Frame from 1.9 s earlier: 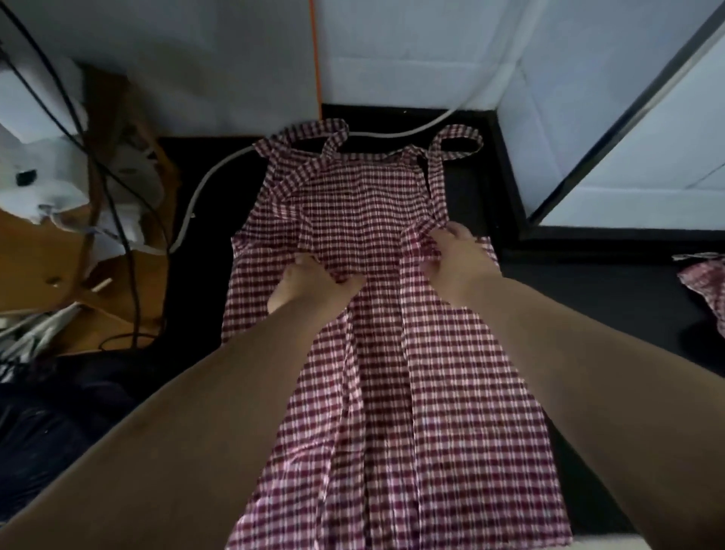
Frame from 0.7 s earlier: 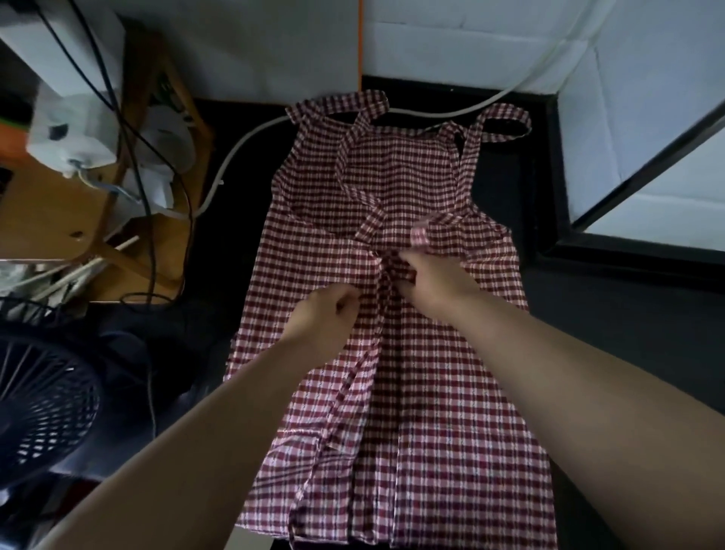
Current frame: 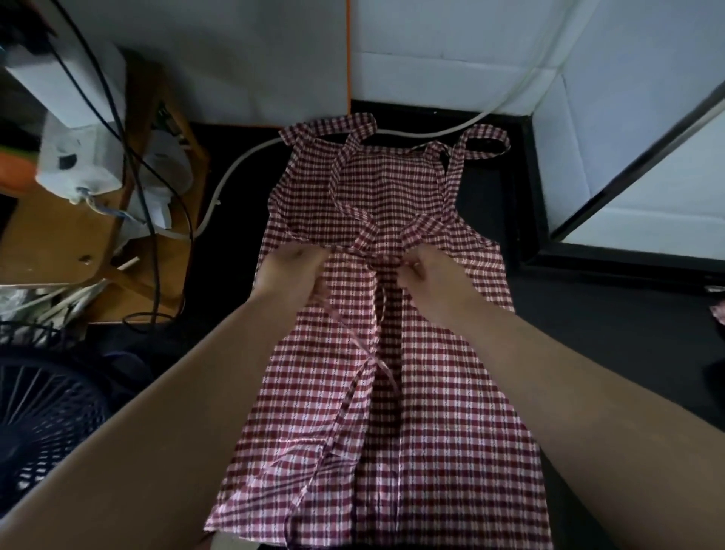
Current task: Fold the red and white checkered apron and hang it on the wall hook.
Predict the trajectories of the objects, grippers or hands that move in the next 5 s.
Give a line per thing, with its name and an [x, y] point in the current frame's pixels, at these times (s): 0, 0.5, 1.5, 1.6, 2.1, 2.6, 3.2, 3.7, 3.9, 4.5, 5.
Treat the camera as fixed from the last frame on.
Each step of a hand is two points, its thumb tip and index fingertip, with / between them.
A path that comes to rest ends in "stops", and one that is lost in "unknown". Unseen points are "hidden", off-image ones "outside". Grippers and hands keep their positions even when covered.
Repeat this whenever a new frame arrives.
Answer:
red and white checkered apron: [379, 329] [381, 334] [381, 320] [381, 324] [380, 308] [375, 326] [378, 305] [380, 325] [382, 331] [384, 337] [384, 298]
left hand: [325, 250]/[330, 260] [319, 316]/[318, 282] [364, 272]/[366, 264] [369, 278]/[371, 269] [373, 249]/[354, 228] [339, 317]/[341, 302] [332, 303]/[333, 273] [393, 420]/[334, 367] [378, 420]/[343, 386] [377, 418]/[378, 405] [356, 360]/[323, 304]
right hand: [397, 264]/[396, 258] [374, 297]/[377, 310] [406, 271]/[417, 278] [401, 265]/[411, 274] [401, 241]/[404, 240] [394, 318]/[400, 319] [407, 293]/[409, 289] [382, 400]/[402, 394] [393, 397]/[408, 411] [394, 401]/[394, 413] [390, 354]/[419, 302]

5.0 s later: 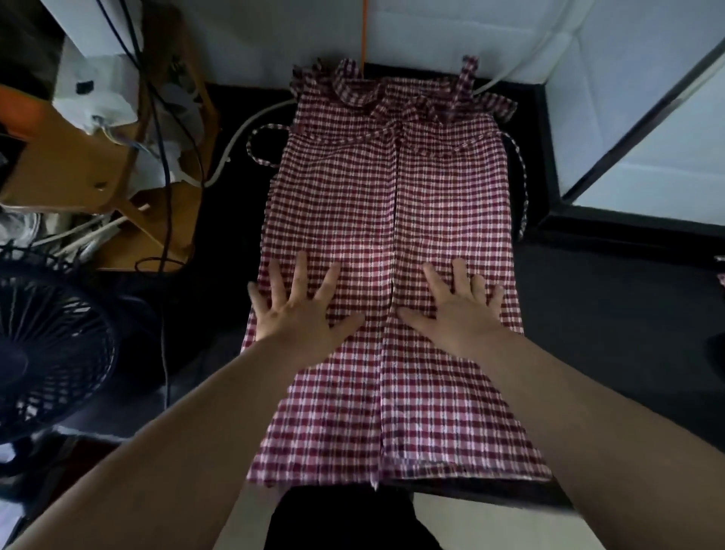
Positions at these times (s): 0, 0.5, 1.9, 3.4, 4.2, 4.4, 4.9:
red and white checkered apron: [393, 255] [392, 257] [400, 258] [399, 230] [396, 225] [400, 226] [399, 283]
left hand: [363, 314]/[331, 260] [375, 361]/[367, 308] [334, 377]/[325, 363] [298, 344]/[300, 334] [308, 366]/[300, 314] [290, 369]/[300, 315] [267, 381]/[263, 381]
right hand: [397, 309]/[427, 262] [406, 380]/[403, 325] [436, 387]/[443, 382] [496, 370]/[499, 373] [476, 365]/[478, 319] [489, 348]/[485, 338] [519, 445]/[516, 424]

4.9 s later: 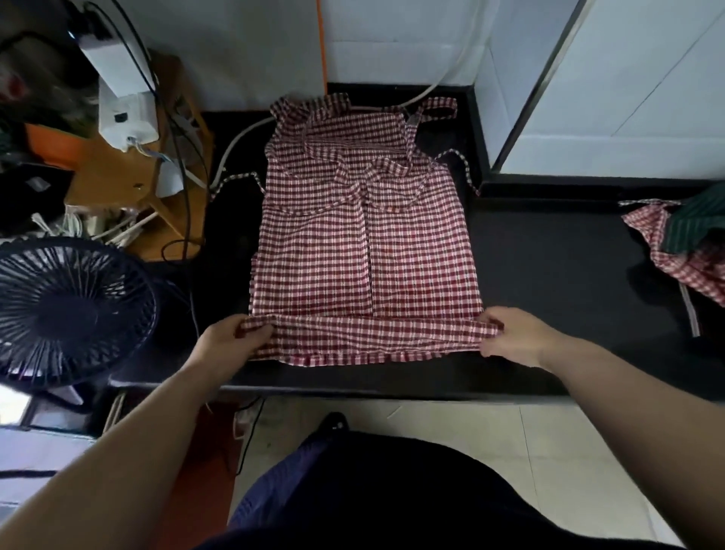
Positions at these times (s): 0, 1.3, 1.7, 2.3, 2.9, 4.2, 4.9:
left hand: [273, 323]/[270, 326] [275, 341]/[276, 327] [270, 303]/[258, 310] [301, 331]/[305, 304] [299, 310]/[297, 319] [291, 275]/[271, 243] [260, 247]/[231, 225]
right hand: [471, 349]/[468, 335] [443, 316]/[446, 330] [462, 316]/[464, 320] [412, 342]/[413, 298] [436, 309]/[443, 311] [461, 263]/[491, 247] [416, 268]/[434, 249]

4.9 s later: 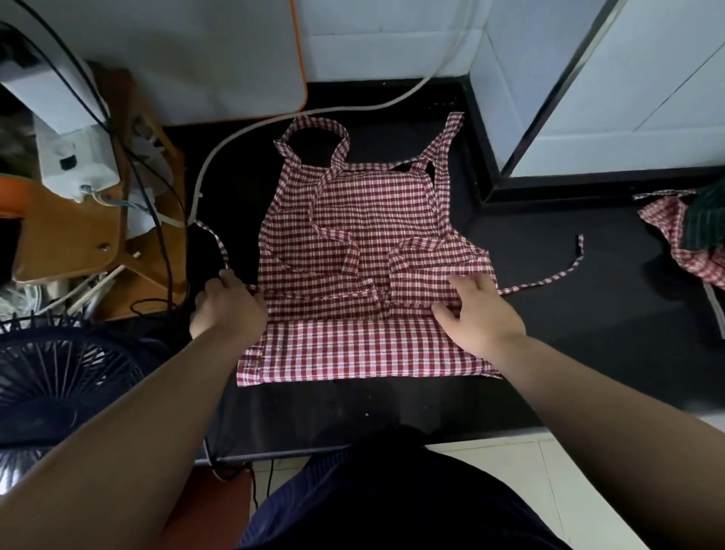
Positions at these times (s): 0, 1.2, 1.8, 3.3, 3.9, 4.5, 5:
red and white checkered apron: [374, 278] [372, 275] [370, 272] [375, 308] [379, 318] [393, 332] [385, 334]
left hand: [256, 290]/[220, 267] [316, 183]/[294, 164] [339, 333]/[333, 311] [310, 331]/[315, 314] [316, 355]/[322, 333] [373, 364]/[373, 316] [300, 317]/[271, 347]
right hand: [435, 299]/[450, 273] [413, 181]/[422, 167] [397, 343]/[403, 304] [439, 317]/[440, 300] [435, 348]/[437, 336] [414, 343]/[413, 307] [388, 348]/[392, 313]

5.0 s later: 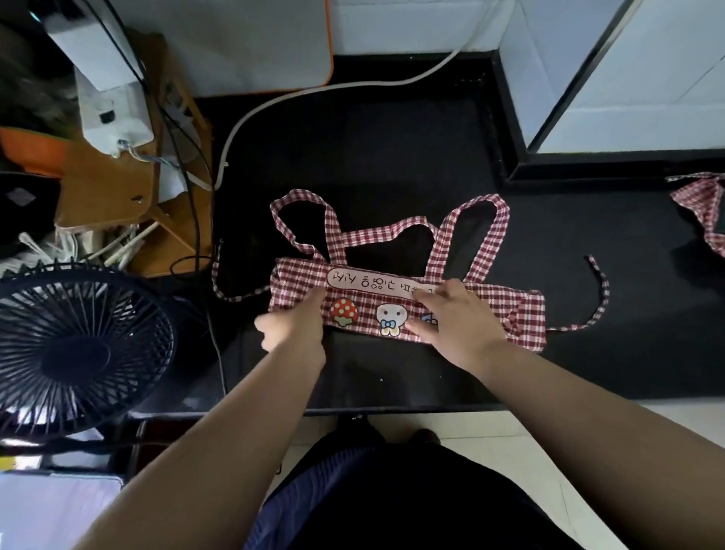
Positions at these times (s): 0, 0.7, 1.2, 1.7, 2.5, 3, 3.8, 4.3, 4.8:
red and white checkered apron: [402, 304] [434, 307] [425, 304] [421, 303] [412, 306] [411, 309] [414, 312] [419, 307] [425, 316]
left hand: [320, 283]/[290, 313] [406, 323]/[379, 268] [406, 306]/[384, 265] [406, 288]/[414, 284] [424, 287]/[430, 292] [413, 287]/[423, 292] [378, 290]/[381, 308] [370, 296]/[362, 318] [374, 318]/[379, 309]
right hand: [405, 316]/[410, 285] [454, 305]/[457, 284] [489, 303]/[504, 287] [433, 323]/[432, 305] [418, 295]/[426, 322] [414, 295]/[439, 318] [462, 286]/[468, 315] [475, 289]/[474, 306] [472, 319]/[463, 310]

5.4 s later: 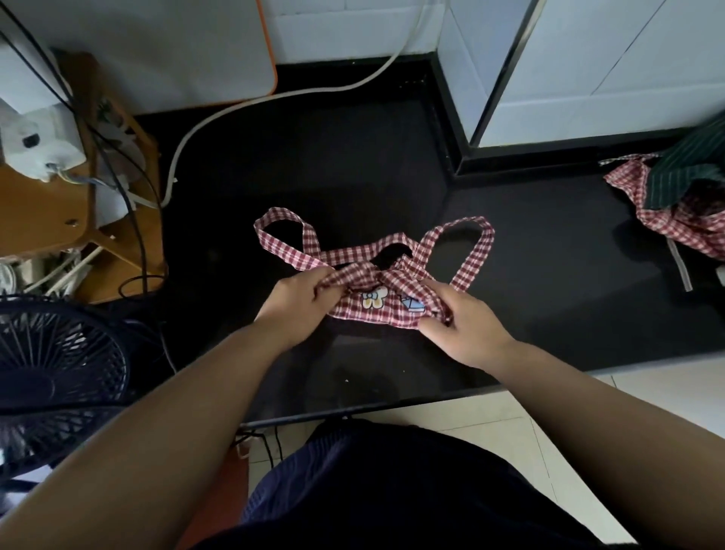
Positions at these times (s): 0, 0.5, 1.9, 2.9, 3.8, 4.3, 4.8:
red and white checkered apron: [379, 291] [380, 310] [380, 303] [377, 287] [387, 286] [383, 270] [386, 265]
left hand: [340, 279]/[342, 278] [369, 297]/[356, 285] [373, 297]/[349, 317] [370, 261]/[343, 290] [385, 269]/[362, 275] [355, 252]/[344, 265] [356, 253]/[360, 264]
right hand: [415, 315]/[414, 279] [397, 295]/[417, 319] [411, 290]/[392, 261] [405, 267]/[409, 282] [394, 284]/[411, 302] [404, 253]/[410, 257] [415, 278]/[395, 267]

